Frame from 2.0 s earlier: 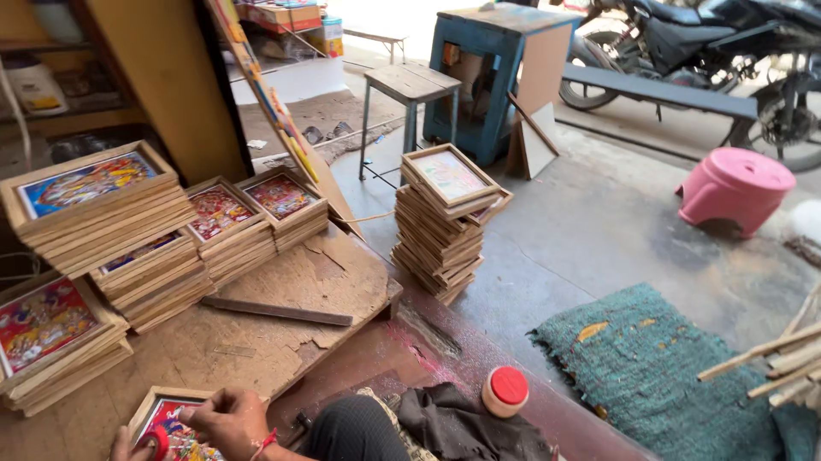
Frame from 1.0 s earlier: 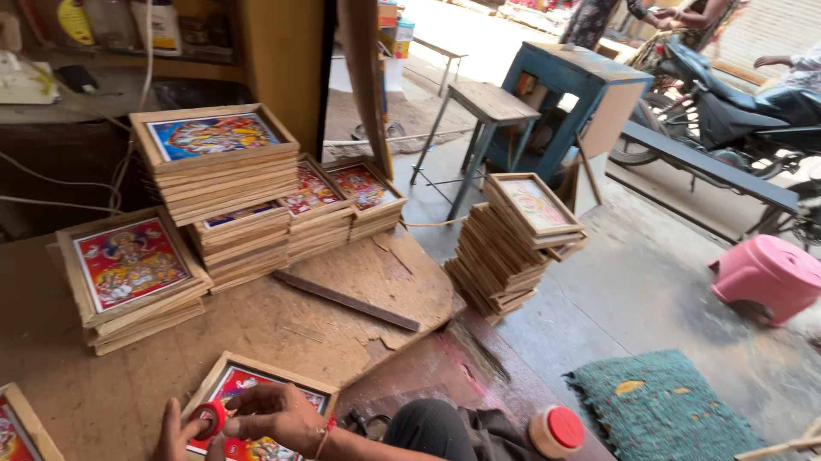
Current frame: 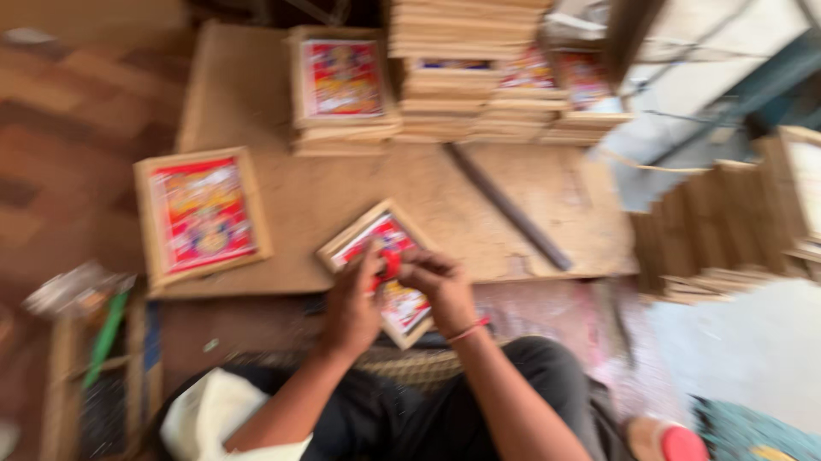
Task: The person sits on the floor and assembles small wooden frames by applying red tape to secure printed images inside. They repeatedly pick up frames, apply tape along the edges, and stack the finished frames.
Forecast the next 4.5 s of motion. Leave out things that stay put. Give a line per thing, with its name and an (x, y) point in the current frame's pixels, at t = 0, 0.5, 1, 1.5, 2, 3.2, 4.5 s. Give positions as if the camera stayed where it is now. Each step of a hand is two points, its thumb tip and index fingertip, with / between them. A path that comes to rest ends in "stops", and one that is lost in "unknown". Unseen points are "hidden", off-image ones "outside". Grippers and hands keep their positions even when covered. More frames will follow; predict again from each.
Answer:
wooden frame with red deity print: (389, 273) (389, 273) (389, 273) (389, 273) (389, 273) (403, 273) (407, 273)
left hand: (381, 282)/(374, 237) (388, 289)/(378, 236) (384, 278)/(376, 230) (379, 278)/(374, 228) (382, 282)/(376, 231) (331, 267)/(337, 262) (345, 268)/(346, 262)
right hand: (407, 267)/(405, 256) (408, 261)/(405, 261) (418, 264)/(406, 252) (408, 265)/(400, 255) (398, 262)/(396, 262) (391, 218)/(395, 214) (408, 225)/(393, 204)

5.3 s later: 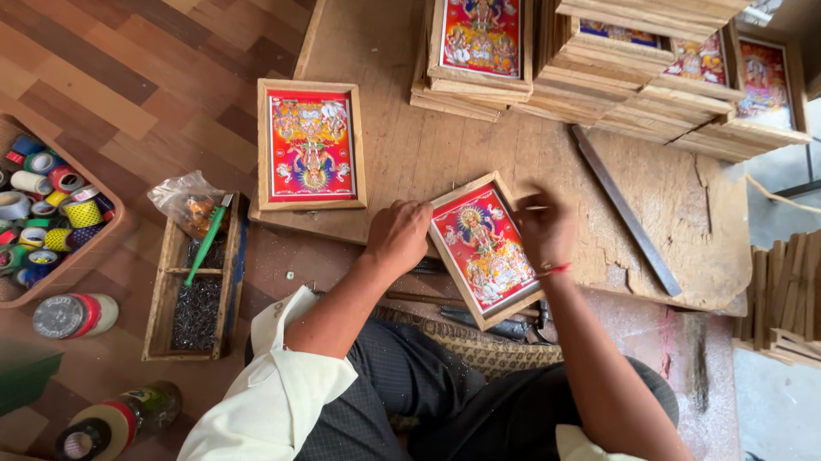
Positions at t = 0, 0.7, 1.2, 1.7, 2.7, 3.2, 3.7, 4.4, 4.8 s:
red tape roll: hidden hidden (423, 226) (434, 215) (420, 193) (426, 185) (466, 209) (461, 215) (408, 225)
wooden frame with red deity print: (489, 250) (489, 250) (491, 250) (489, 249) (469, 235) (464, 236) (476, 250) stops
small clear cutting strip: hidden (439, 230) (552, 201) (561, 206) stops
left hand: (418, 224)/(424, 217) (409, 223)/(421, 219) (407, 225)/(423, 220) (418, 228)/(422, 226) (422, 195)/(416, 159) (434, 189)/(427, 158) (458, 223)/(465, 180) (459, 231)/(464, 182) (401, 236)/(416, 222)
right hand: (519, 210)/(522, 189) (446, 234)/(439, 223) (552, 202)/(558, 186) (455, 231)/(437, 197) (484, 174)/(488, 167) (477, 298)/(494, 286) (486, 245)/(479, 232) (485, 210)/(478, 208) (465, 180)/(465, 176)

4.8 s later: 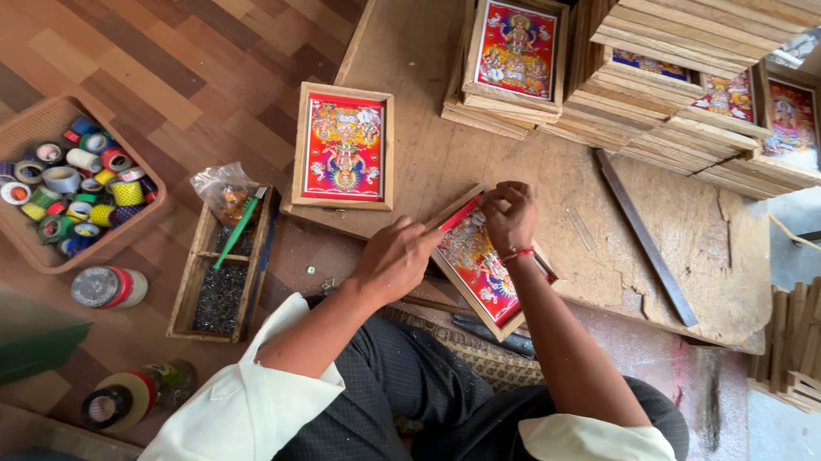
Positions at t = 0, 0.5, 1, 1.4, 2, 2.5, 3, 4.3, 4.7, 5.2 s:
wooden frame with red deity print: (489, 261) (491, 263) (491, 262) (491, 261) (492, 259) (493, 258) (496, 252) stops
small clear cutting strip: (581, 230) (581, 230) (581, 230) (581, 230) (581, 230) (581, 230) (581, 230) (442, 232) (500, 225) (570, 218)
left hand: (422, 243)/(438, 231) (427, 247)/(430, 242) (423, 246)/(424, 248) (424, 247)/(425, 247) (427, 251)/(427, 250) (429, 250)/(429, 250) (428, 247)/(430, 245) (418, 235)/(427, 217) (419, 237)/(429, 223) (423, 238)/(431, 229)
right hand: (488, 195)/(488, 191) (485, 199)/(488, 199) (486, 200)/(488, 198) (488, 192)/(510, 183) (500, 207)/(487, 186) (490, 210)/(477, 191) (495, 199)/(480, 172) (449, 234)/(444, 226) (473, 226)/(465, 221) (464, 236)/(453, 221)

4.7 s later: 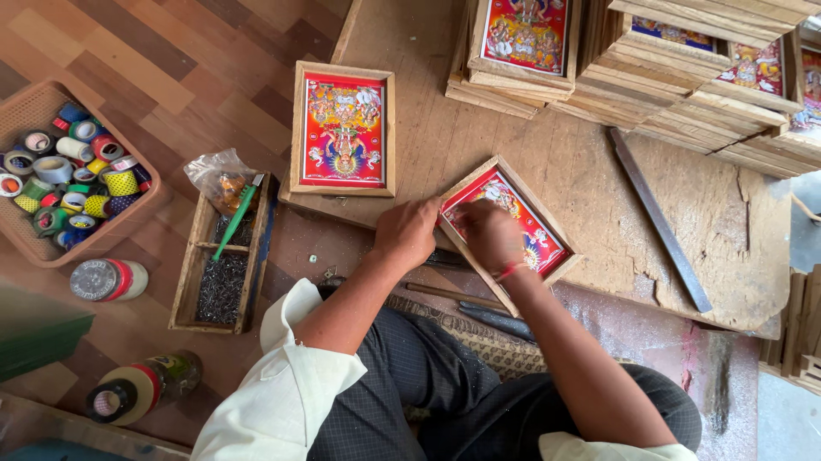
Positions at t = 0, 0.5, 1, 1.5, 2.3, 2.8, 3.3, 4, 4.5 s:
red tape roll: hidden hidden hidden (445, 187) (313, 159) (414, 163) (445, 185) (483, 228) (489, 229)
wooden frame with red deity print: (505, 234) (510, 234) (512, 231) (513, 217) (353, 98) (345, 119) stops
wooden frame with red deity print: (527, 29) (527, 29) (527, 29) (527, 29) (527, 29) (526, 6) (508, 230) (501, 236) (501, 236)
small clear cutting strip: (507, 210) (581, 201) stops
left hand: (422, 223)/(433, 208) (427, 224)/(435, 214) (428, 223)/(436, 218) (439, 186)/(440, 165) (331, 141)/(283, 127) (426, 155)/(397, 119) (450, 185)/(436, 146) (477, 233)/(490, 192) (477, 232)/(493, 196)
right hand: (479, 210)/(470, 205) (469, 221)/(458, 206) (487, 183)/(480, 175) (492, 255)/(506, 227) (320, 93)/(334, 67) (480, 51)/(497, 46) (492, 309)/(499, 289) (518, 232)/(500, 224) (516, 236)/(505, 229)

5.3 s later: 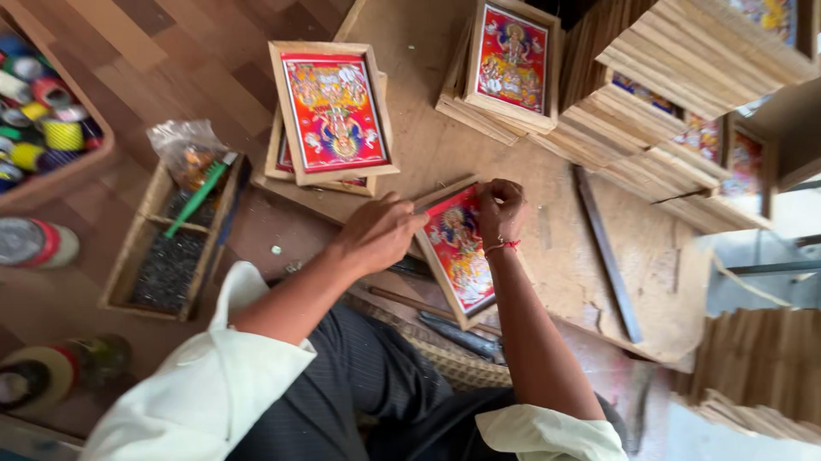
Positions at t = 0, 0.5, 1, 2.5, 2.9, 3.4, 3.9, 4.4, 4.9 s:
small clear cutting strip: (544, 230) (544, 230) (544, 230) (544, 216) (537, 209) (426, 226) (425, 227) (535, 222) (535, 222)
left hand: (404, 224)/(419, 219) (399, 223)/(404, 225) (397, 226)/(399, 228) (411, 231)/(414, 229) (405, 224)/(413, 207) (397, 221)/(410, 203) (397, 222)/(411, 203) (396, 221)/(412, 211) (398, 226)/(408, 224)
right hand: (481, 178)/(487, 179) (475, 188)/(478, 190) (474, 188)/(479, 189) (538, 216)/(553, 209) (540, 219)/(543, 209) (435, 229)/(430, 219) (440, 228)/(434, 220) (458, 224)/(455, 195) (479, 205)/(479, 167)

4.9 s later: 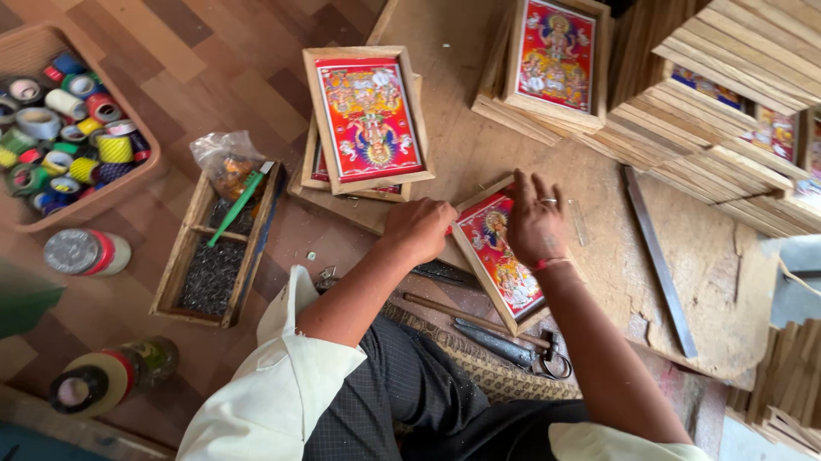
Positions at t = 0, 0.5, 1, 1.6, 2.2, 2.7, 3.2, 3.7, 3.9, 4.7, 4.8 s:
red tape roll: (451, 220) (456, 215) (457, 201) (488, 230) (506, 245) (490, 243) (438, 247) hidden hidden hidden hidden
wooden frame with red deity print: (511, 254) (515, 250) (494, 251) (506, 264) (502, 271) (502, 271) (502, 271) (499, 268) stops
left hand: (435, 229)/(444, 227) (457, 213)/(463, 185) (461, 200)/(462, 168) (497, 235)/(508, 194) (490, 245)/(524, 218) (485, 254)/(510, 216) (429, 266)/(438, 250) (425, 266)/(431, 261) (423, 268)/(425, 267) (420, 260)/(428, 252) (422, 246)/(430, 238)
right hand: (519, 206)/(519, 166) (541, 210)/(554, 177) (547, 277)/(540, 254) (478, 306)/(489, 301) (518, 268)/(512, 247) (506, 236)/(505, 233) (496, 198)/(496, 189) (484, 205)/(489, 203) (484, 208)/(488, 205) (498, 196)/(515, 190) (502, 193)/(522, 191)

